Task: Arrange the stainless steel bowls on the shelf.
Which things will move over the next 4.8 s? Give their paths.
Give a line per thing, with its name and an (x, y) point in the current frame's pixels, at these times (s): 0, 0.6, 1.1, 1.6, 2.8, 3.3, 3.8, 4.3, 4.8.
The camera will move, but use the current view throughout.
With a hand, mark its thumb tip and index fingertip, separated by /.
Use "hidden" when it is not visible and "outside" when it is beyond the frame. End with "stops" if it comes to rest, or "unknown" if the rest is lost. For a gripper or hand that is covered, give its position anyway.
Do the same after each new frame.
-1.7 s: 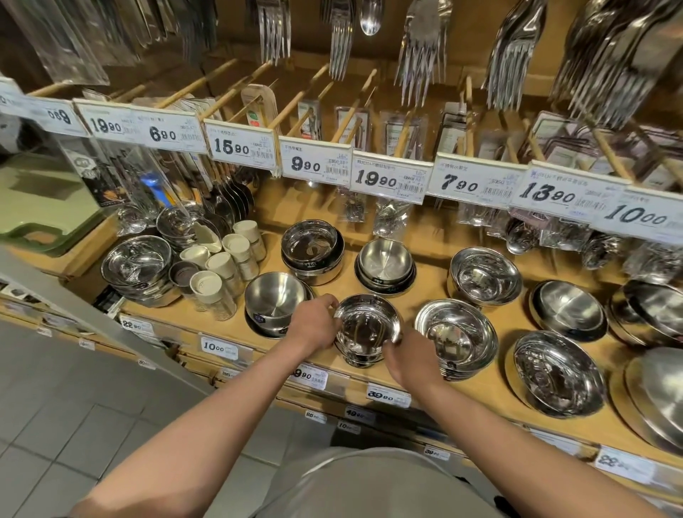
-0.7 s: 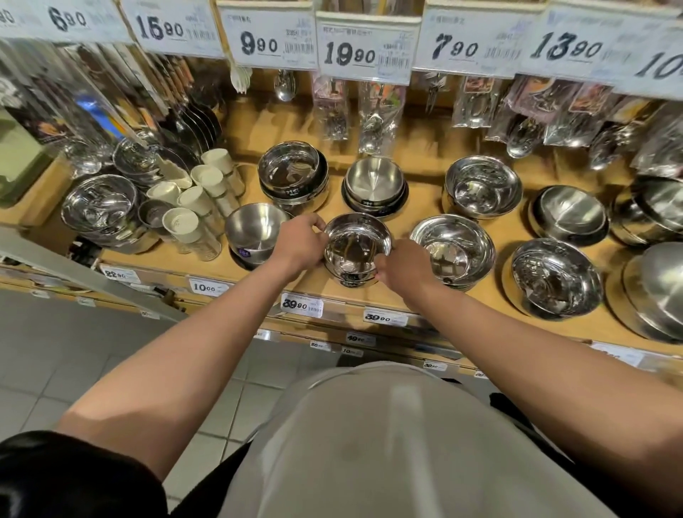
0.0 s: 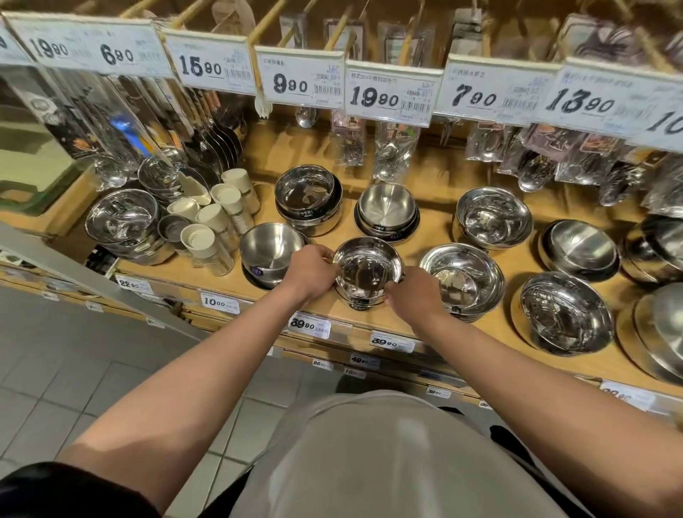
shiny steel bowl: (305, 189) (305, 189) (305, 189) (302, 186) (367, 242) (370, 256) stops
left hand: (335, 270)/(335, 267) (310, 235)/(310, 232) (269, 241)/(278, 234) (226, 217)/(236, 213) (332, 233)/(330, 247) (337, 243)/(344, 251) (338, 248)/(341, 248) (338, 242)/(341, 241) (337, 235)/(343, 245)
right hand: (392, 286)/(390, 292) (425, 253)/(424, 244) (394, 237)/(389, 230) (325, 176)/(334, 183) (392, 247)/(400, 246) (397, 261)/(401, 254) (397, 266)/(402, 271) (398, 269)/(396, 269) (404, 259)/(389, 268)

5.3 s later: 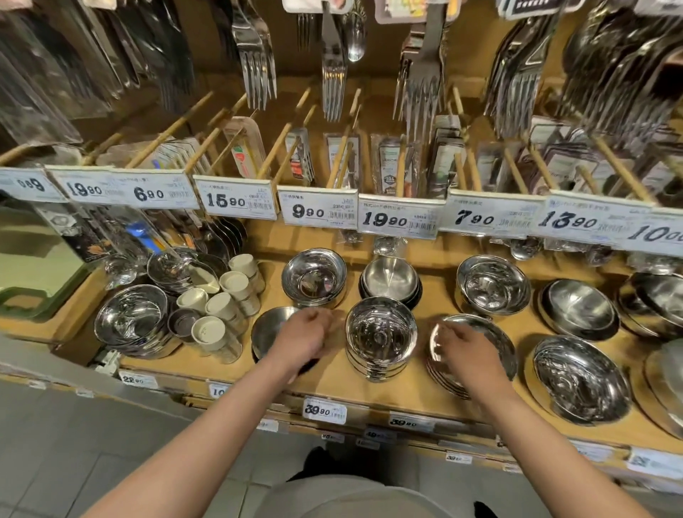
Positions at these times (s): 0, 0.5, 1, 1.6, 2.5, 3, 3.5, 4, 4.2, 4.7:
small brushed steel bowl stack: (276, 332) (276, 332) (276, 332) (276, 332) (276, 332) (289, 333) (289, 329) (222, 310) (228, 311) (291, 349)
wide-rimmed shiny steel bowl: hidden hidden hidden hidden hidden hidden (292, 367) (292, 343) (293, 368) (356, 427)
left hand: (327, 311)/(336, 313) (324, 308)/(334, 304) (322, 335)/(333, 335) (347, 349)/(356, 344) (274, 344)/(266, 346) (273, 340)/(268, 347) (274, 346)/(277, 336) (204, 337)/(212, 316) (210, 338)/(220, 320) (272, 358)/(275, 352)
right hand: (441, 328)/(432, 325) (496, 350)/(488, 350) (501, 374)/(493, 367) (516, 383)/(506, 372) (400, 376)/(390, 372) (361, 405)/(348, 408) (322, 390)/(318, 389) (302, 366)/(306, 362) (311, 383)/(316, 377) (383, 465)/(383, 442)

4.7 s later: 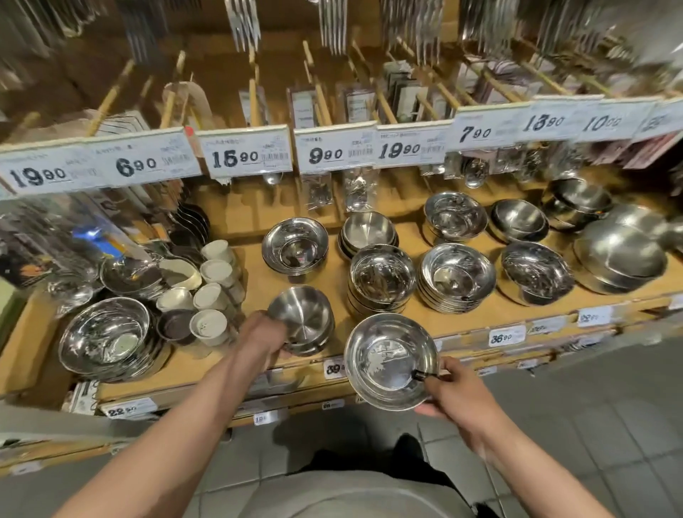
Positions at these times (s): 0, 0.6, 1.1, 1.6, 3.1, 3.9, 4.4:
wide-rimmed shiny steel bowl: (392, 361) (437, 297) (430, 252) (427, 231) (486, 275) hidden hidden
wide-rimmed shiny steel bowl: (296, 247) (296, 247) (296, 245) (288, 242) (452, 251) (467, 260) (466, 263)
left hand: (282, 334)/(281, 329) (286, 277)/(277, 284) (279, 265)/(270, 264) (278, 239)/(267, 244) (430, 255)/(420, 240) (437, 267)/(424, 243) (431, 276)/(422, 246)
right hand: (421, 384)/(415, 367) (456, 332)/(457, 315) (439, 299)/(435, 265) (445, 255)/(436, 255) (514, 278)/(510, 286) (489, 268)/(497, 262) (491, 271)/(498, 274)

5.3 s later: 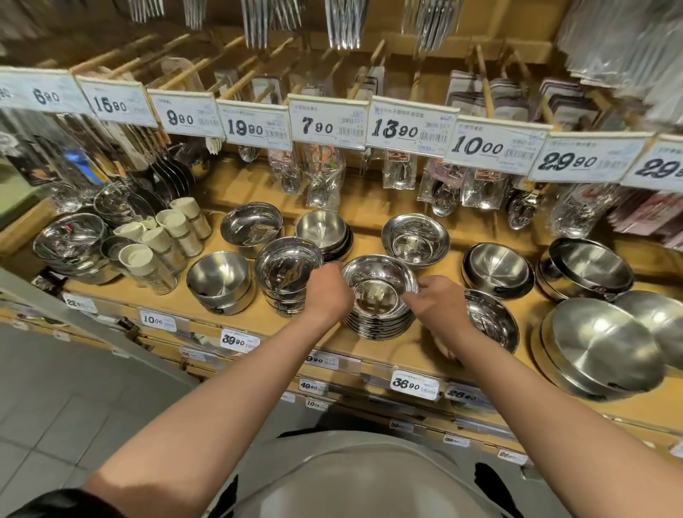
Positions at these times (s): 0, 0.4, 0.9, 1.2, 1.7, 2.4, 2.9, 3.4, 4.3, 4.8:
wide-rimmed shiny steel bowl: (415, 239) (415, 239) (415, 239) (415, 239) (415, 239) (418, 243) (458, 251) (388, 262) (380, 283) (380, 282)
left hand: (332, 290)/(343, 284) (334, 290)/(346, 272) (337, 292)/(340, 276) (341, 290)/(345, 281) (349, 276)/(346, 259) (337, 265)/(346, 252) (341, 275)/(346, 262) (343, 253)/(348, 270) (348, 290)/(341, 282) (346, 289)/(343, 284)
right hand: (409, 296)/(420, 306) (413, 298)/(423, 305) (408, 300)/(410, 303) (410, 301)/(416, 307) (445, 254)/(453, 260) (433, 256)/(441, 266) (481, 265)/(481, 269) (427, 273)/(428, 269) (417, 278)/(415, 272) (423, 278)/(419, 278)

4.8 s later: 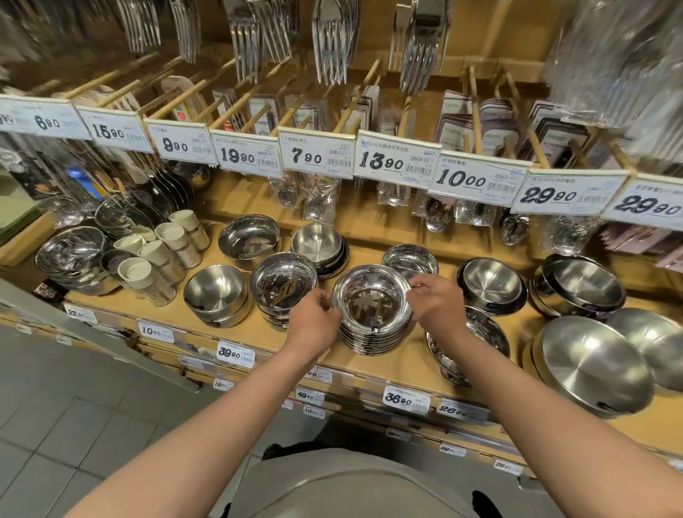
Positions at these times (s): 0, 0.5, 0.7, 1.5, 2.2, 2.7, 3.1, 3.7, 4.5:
large brushed steel bowl: (647, 345) (647, 345) (647, 345) (647, 345) (647, 345) (658, 350) (675, 354) (629, 345) (588, 350)
left hand: (339, 306)/(336, 300) (334, 301)/(346, 298) (336, 299)/(347, 296) (380, 323)/(390, 323) (510, 320)/(516, 324) (556, 356)/(556, 359) (538, 363)/(538, 350) (588, 311)/(586, 333) (547, 346)/(542, 364)
right hand: (415, 296)/(411, 295) (414, 306)/(405, 296) (413, 306)/(412, 294) (503, 399)/(491, 386) outside (672, 372)/(659, 387) outside (678, 363)/(668, 363) (649, 353)/(629, 335)

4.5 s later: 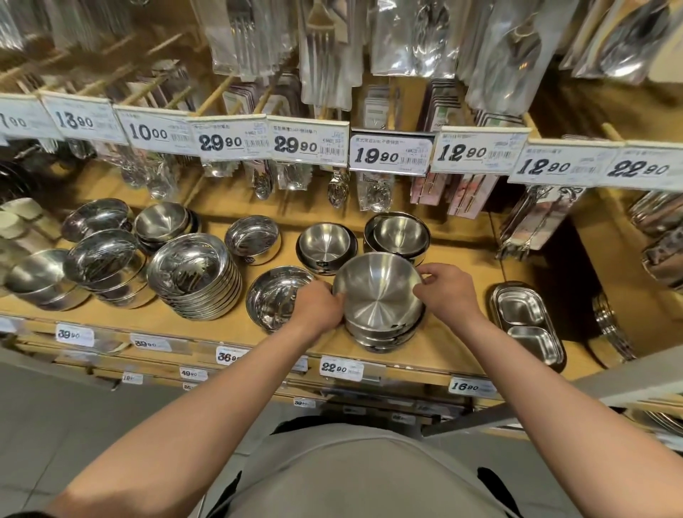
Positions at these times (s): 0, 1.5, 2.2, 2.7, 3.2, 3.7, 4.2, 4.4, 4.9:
large brushed steel bowl: (378, 292) (385, 293) (391, 292) (405, 287) (427, 291) (438, 292) (440, 292) (448, 293) (468, 293)
large brushed steel bowl stack: (381, 333) (381, 333) (381, 333) (399, 329) (419, 333) (427, 334) (427, 335) (434, 337) (445, 342)
left hand: (342, 291)/(338, 308) (349, 268)/(353, 283) (360, 260)/(368, 280) (367, 273)/(380, 281) (392, 273)/(400, 286) (396, 278)/(396, 274) (410, 268)/(412, 285) (416, 273)/(421, 282) (399, 267)/(408, 270)
right hand: (418, 287)/(410, 275) (412, 310)/(419, 307) (411, 319)/(424, 313) (432, 287)/(436, 290) (460, 295)/(459, 301) (474, 301)/(476, 287) (480, 286)/(465, 284) (491, 294)/(471, 292) (513, 275)/(511, 271)

